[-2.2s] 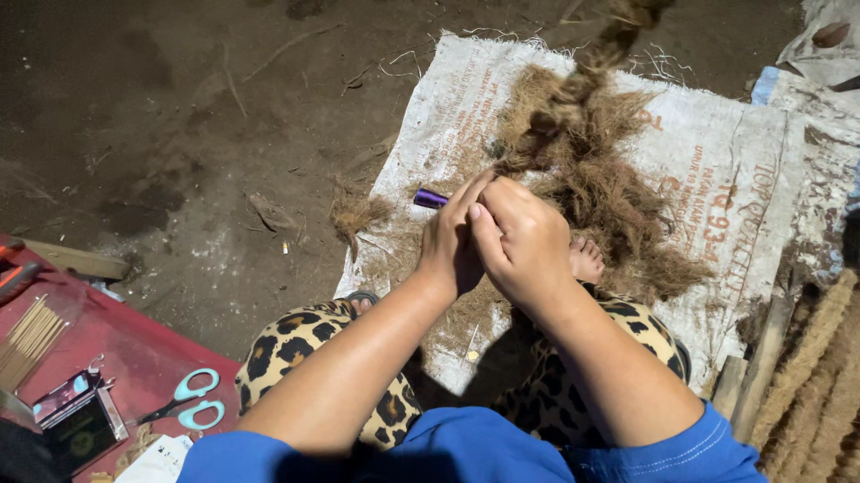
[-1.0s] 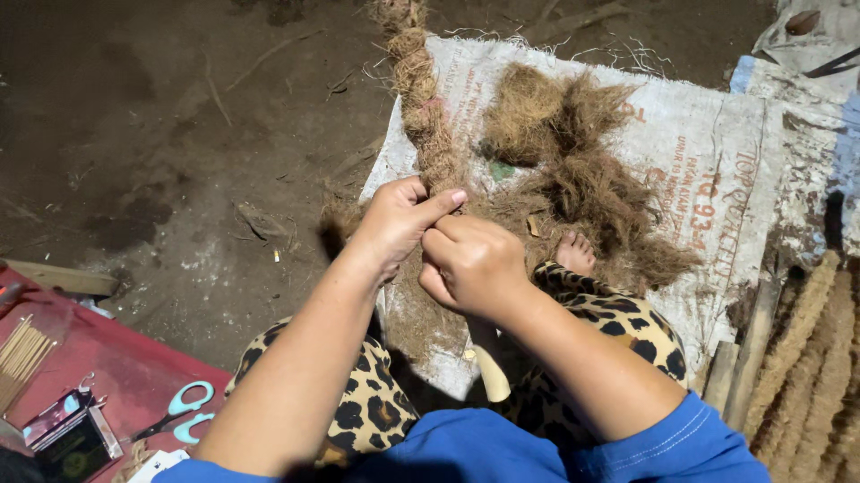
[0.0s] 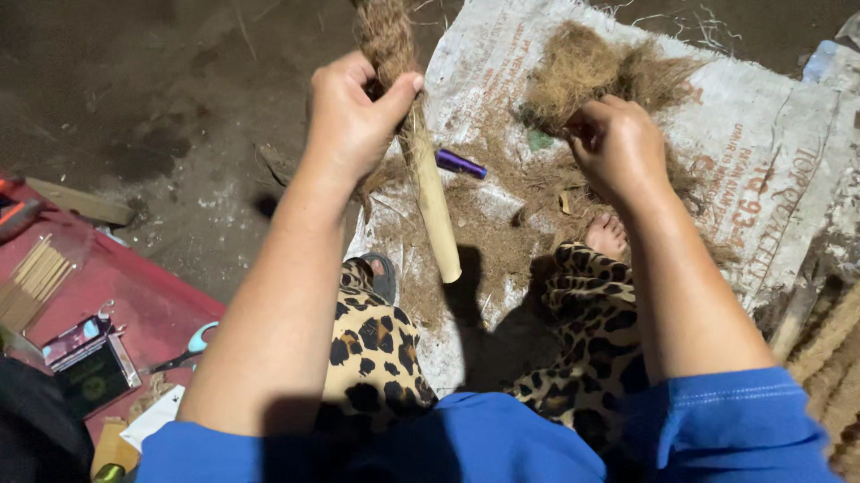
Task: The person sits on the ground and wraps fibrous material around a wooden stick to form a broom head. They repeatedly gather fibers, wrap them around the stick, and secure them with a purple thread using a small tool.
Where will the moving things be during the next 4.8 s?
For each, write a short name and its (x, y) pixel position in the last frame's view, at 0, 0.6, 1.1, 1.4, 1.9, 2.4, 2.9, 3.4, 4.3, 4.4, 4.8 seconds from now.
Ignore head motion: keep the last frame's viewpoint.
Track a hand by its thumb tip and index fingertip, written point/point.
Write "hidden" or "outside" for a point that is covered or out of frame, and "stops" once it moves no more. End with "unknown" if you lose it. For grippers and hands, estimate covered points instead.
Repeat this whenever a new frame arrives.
fiber-wrapped wooden stick: (391, 56) (355, 61) (324, 54) (310, 55) (306, 63) (347, 80) (417, 80) (409, 82) (406, 80) (410, 75) (447, 41)
handful of brown coconut fiber: (632, 162) (632, 162) (632, 162) (632, 162) (605, 140) (639, 156) (630, 128) (662, 108) (655, 121) (646, 114) (656, 62)
left hand: (414, 80)/(406, 80) (380, 81)/(370, 85) (357, 89)/(351, 88) (349, 96)/(342, 90) (342, 94)/(332, 91) (385, 113)/(373, 115) (463, 178)/(459, 171) (452, 185)/(426, 196) (444, 182)/(436, 175) (451, 173)/(432, 175) (484, 111)/(481, 109)
right hand: (573, 138)/(575, 128) (612, 123)/(608, 114) (594, 202)/(585, 191) (584, 200)/(564, 174) (591, 185)/(609, 176) (615, 213)/(663, 170) (627, 180)/(623, 163) (658, 149)/(662, 137) (647, 156)/(654, 129) (637, 145)/(657, 110) (625, 124)/(619, 84)

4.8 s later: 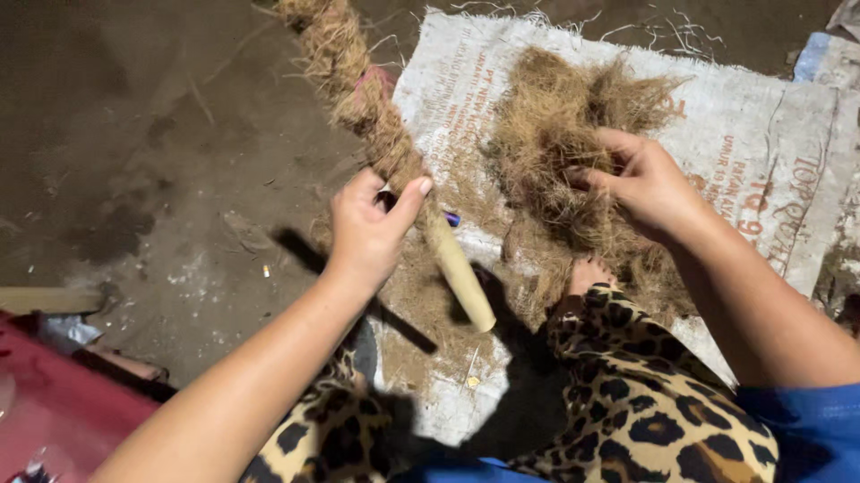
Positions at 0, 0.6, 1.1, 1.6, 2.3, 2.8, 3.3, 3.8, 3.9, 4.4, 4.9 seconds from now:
fiber-wrapped wooden stick: (376, 123) (412, 166) (405, 174) (429, 158) (411, 144) (405, 145) (416, 150) (437, 148) (435, 146) (473, 158) (466, 161)
handful of brown coconut fiber: (558, 168) (506, 279) (501, 274) (497, 282) (468, 275) (452, 290) (466, 287) (475, 279) (475, 277) (492, 292) (488, 278)
left hand: (424, 187)/(422, 183) (452, 209)/(438, 209) (449, 208)/(438, 211) (466, 205)/(454, 204) (449, 182)/(442, 178) (445, 174)/(424, 198) (452, 188)/(452, 177) (463, 200)/(465, 186) (463, 196)/(467, 175) (487, 241)/(454, 220) (441, 215)/(403, 189)
right hand: (581, 176)/(571, 134) (547, 251)/(531, 214) (516, 242)/(529, 191) (508, 246)/(515, 207) (485, 256)/(483, 197) (455, 256)/(474, 202) (446, 251)/(478, 196) (452, 251)/(477, 199) (454, 247)/(476, 194) (471, 233)/(479, 205) (461, 233)/(477, 203)

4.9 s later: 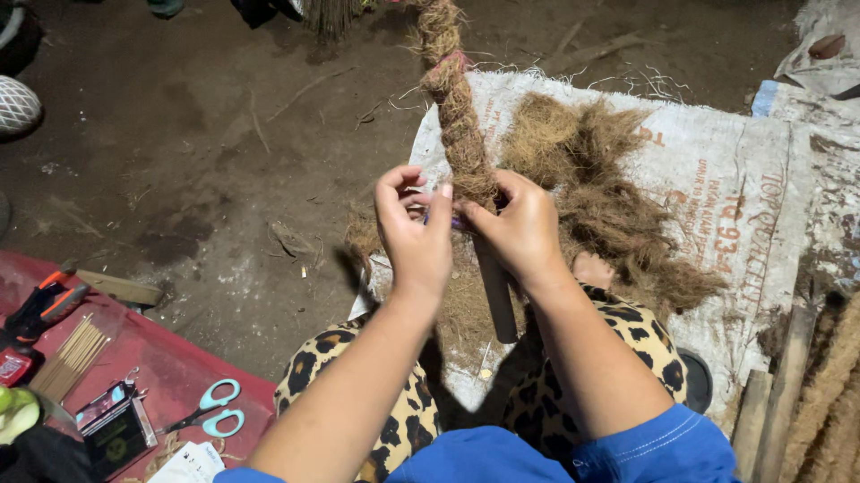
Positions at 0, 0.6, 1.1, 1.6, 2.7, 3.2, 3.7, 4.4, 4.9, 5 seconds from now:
fiber-wrapped wooden stick: (465, 150) (448, 148) (442, 148) (414, 144) (414, 146) (407, 145) (393, 140) (382, 142) (374, 147) (374, 148)
handful of brown coconut fiber: (476, 190) (468, 196) (456, 212) (447, 217) (450, 221) (443, 214) (433, 226) stops
left hand: (446, 190)/(418, 171) (462, 187)/(473, 187) (440, 173)/(464, 168) (420, 172)/(439, 160) (430, 177)/(436, 174) (420, 171)/(430, 158) (405, 168)/(428, 151) (398, 169)/(408, 159) (394, 173)/(406, 156) (385, 173)/(402, 159)
right hand: (463, 207)/(474, 184) (462, 214)/(475, 183) (460, 215)/(466, 182) (471, 232)/(471, 221) (457, 242)/(453, 230) (453, 231)/(458, 220) (464, 245)/(458, 232) (457, 245)/(460, 221) (456, 246)/(486, 228) (452, 248)/(478, 231)

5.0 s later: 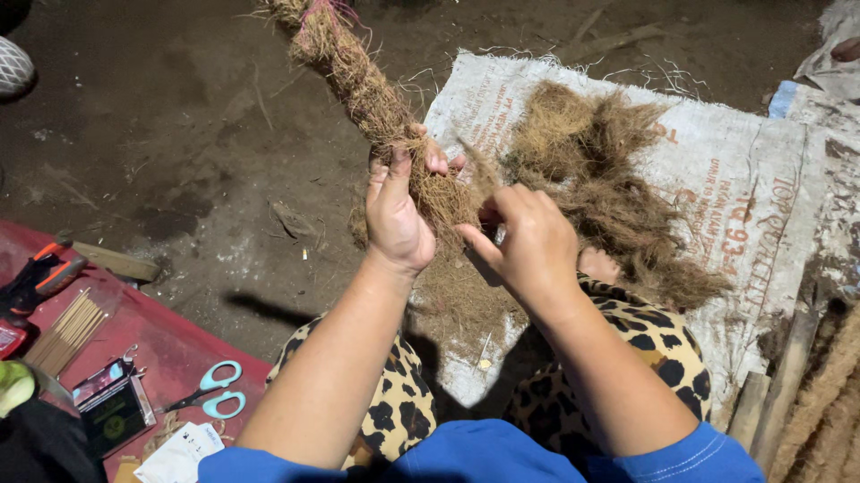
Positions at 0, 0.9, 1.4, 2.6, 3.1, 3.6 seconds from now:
fiber-wrapped wooden stick: (387, 121) (412, 122) (410, 126) (398, 124) (381, 125) (411, 121)
handful of brown coconut fiber: (443, 204) (464, 213) (459, 216) (451, 204) (429, 219) (457, 217)
left hand: (398, 149)/(417, 134) (434, 153)/(456, 157) (438, 163)/(457, 174) (405, 144)/(404, 148) (384, 136)/(413, 150) (416, 153)/(432, 150)
right hand: (465, 232)/(495, 216) (472, 246)/(466, 216) (471, 258)/(450, 231) (465, 229)/(465, 192) (440, 280)/(440, 222) (469, 242)/(482, 200)

